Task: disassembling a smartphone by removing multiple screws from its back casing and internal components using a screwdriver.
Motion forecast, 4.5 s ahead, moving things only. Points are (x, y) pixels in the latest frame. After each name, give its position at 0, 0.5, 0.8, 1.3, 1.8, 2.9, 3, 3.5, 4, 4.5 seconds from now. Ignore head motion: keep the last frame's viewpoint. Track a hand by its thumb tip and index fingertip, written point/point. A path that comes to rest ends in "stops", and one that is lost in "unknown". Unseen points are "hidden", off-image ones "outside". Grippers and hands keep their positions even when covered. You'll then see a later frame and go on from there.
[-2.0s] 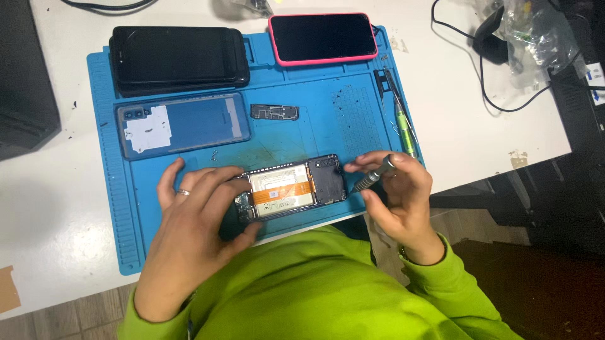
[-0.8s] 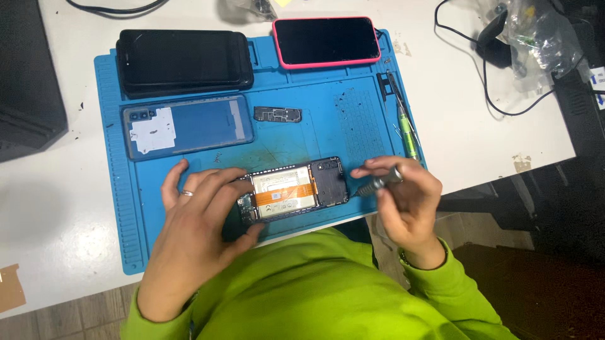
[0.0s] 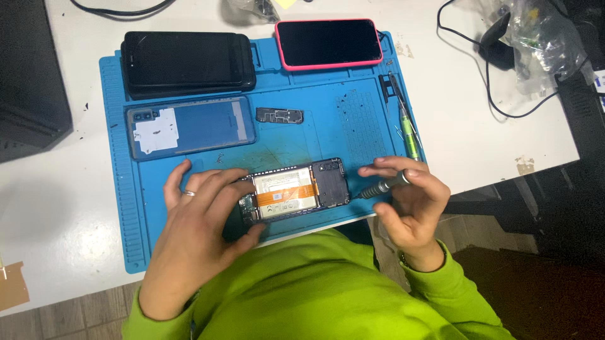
silver precision screwdriver: (383, 186) (381, 181) (391, 223) (348, 249) (342, 253) (347, 246) (347, 245) (368, 184) (354, 177) (344, 183)
left hand: (261, 226)/(254, 190) (288, 233)/(274, 192) (326, 222)/(329, 180) (320, 209)/(335, 166) (319, 211)/(332, 162) (325, 209)/(333, 147) (326, 209)/(332, 148) (328, 210)/(336, 151) (325, 209)/(332, 156) (324, 210)/(327, 159)
right hand: (380, 204)/(410, 174) (372, 196)/(406, 162) (370, 225)/(392, 211) (347, 254)/(345, 251) (341, 255)/(340, 256) (348, 250)/(342, 243) (347, 248)/(343, 242) (355, 196)/(402, 161) (347, 190)/(381, 155) (340, 200)/(366, 158)

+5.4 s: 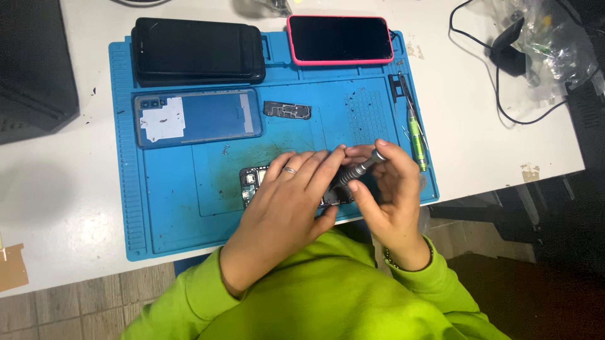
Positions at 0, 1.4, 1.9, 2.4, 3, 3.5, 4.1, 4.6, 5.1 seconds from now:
silver precision screwdriver: (355, 172) (356, 176) (358, 175) (353, 173) (392, 180) (394, 177) (388, 179) (399, 165) (404, 167)
left hand: (336, 208)/(343, 151) (337, 203)/(335, 154) (336, 201)/(337, 154) (337, 201)/(336, 154) (338, 206)/(338, 156) (338, 204)/(339, 161) (336, 200)/(334, 194) (287, 149)/(291, 141) (331, 204)/(331, 167)
right hand: (354, 183)/(379, 145) (363, 184)/(377, 155) (354, 191)/(381, 152) (357, 184)/(375, 147) (386, 190)/(422, 158) (388, 187)/(427, 158) (382, 189)/(427, 159) (392, 173)/(438, 146) (397, 175)/(441, 144)

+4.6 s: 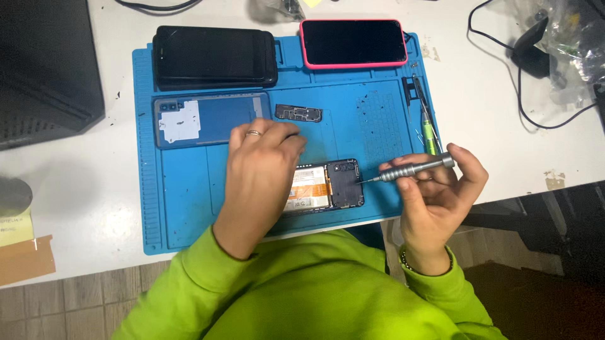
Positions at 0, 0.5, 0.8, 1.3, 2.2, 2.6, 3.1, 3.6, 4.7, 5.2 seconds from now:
silver precision screwdriver: (409, 170) (413, 172) (403, 172) (397, 184) (397, 185) (397, 183) (394, 184) (396, 185) stops
left hand: (297, 151)/(301, 144) (340, 207)/(340, 170) (348, 212)/(355, 165) (353, 207)/(351, 165) (350, 207)/(354, 182) stops
right hand: (402, 178)/(450, 152) (407, 180)/(453, 150) (398, 181)/(439, 150) (394, 192)/(420, 163) (393, 193)/(421, 166) (392, 191)/(418, 162) (380, 197)/(412, 166) (385, 202)/(414, 167) (403, 197)/(416, 175) (387, 213)/(415, 173)

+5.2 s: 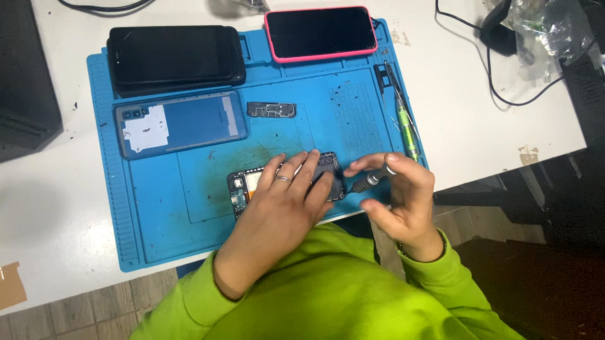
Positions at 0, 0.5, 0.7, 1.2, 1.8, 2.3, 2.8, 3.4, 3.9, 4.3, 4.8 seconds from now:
silver precision screwdriver: (371, 179) (371, 176) (371, 177) (372, 176) (374, 175) (378, 169) (385, 165) (364, 120) stops
left hand: (333, 204)/(328, 175) (334, 204)/(326, 175) (333, 204)/(326, 176) (333, 204)/(327, 176) (334, 204)/(329, 170) (333, 203)/(327, 161) (333, 205)/(316, 142) (331, 204)/(310, 138) stops
right hand: (365, 203)/(389, 161) (361, 196)/(388, 154) (363, 196)/(389, 156) (360, 191)/(389, 157) (368, 193)/(392, 152) (369, 181)/(402, 142) (376, 176)/(415, 137) (350, 133)/(390, 86) (353, 137)/(391, 93) stops

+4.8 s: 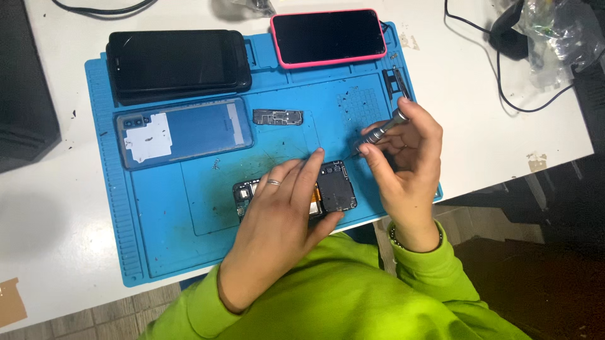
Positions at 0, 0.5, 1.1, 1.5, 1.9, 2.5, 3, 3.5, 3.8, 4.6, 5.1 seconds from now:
silver precision screwdriver: (378, 134) (371, 138) (371, 137) (372, 135) (373, 137) (375, 132) (343, 142) (334, 149) (333, 147) (331, 140) (331, 138)
left hand: (342, 215)/(319, 153) (341, 217)/(319, 153) (341, 216)/(319, 153) (341, 216)/(319, 153) (341, 216)/(319, 153) (341, 217)/(318, 152) (341, 218)/(314, 149) (340, 217)/(314, 149) (341, 218)/(308, 142) stops
right hand: (363, 146)/(403, 104) (368, 149)/(394, 107) (373, 146)/(391, 105) (371, 146)/(394, 105) (372, 148)/(395, 106) (362, 142)/(398, 99) (333, 157)/(364, 112) (344, 158)/(351, 120) (343, 155)/(346, 116) (319, 163)/(339, 105) (332, 150)/(341, 102)

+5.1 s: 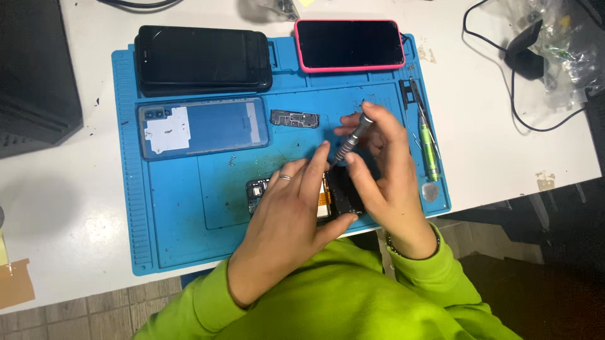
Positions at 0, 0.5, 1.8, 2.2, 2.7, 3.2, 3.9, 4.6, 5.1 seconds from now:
silver precision screwdriver: (351, 143) (349, 148) (346, 146) (394, 136) (427, 144) (435, 144) (363, 135) (398, 112) (392, 126)
black motherboard cover: (345, 192) (345, 192) (345, 192) (349, 190) (351, 170) (330, 134) (329, 130) (324, 136) (324, 138)
left hand: (354, 219)/(325, 144) (356, 218)/(325, 144) (356, 215)/(325, 145) (356, 215)/(329, 149) (360, 181)/(340, 179) (319, 125)/(322, 118) (317, 148)/(312, 104) (305, 157)/(311, 118) (305, 159)/(309, 117)
right hand: (351, 155)/(364, 108) (357, 155)/(359, 118) (355, 153)/(357, 114) (383, 144)/(431, 104) (416, 150)/(466, 117) (424, 152)/(474, 115) (343, 160)/(343, 121) (398, 120)/(396, 78) (378, 130)/(396, 91)

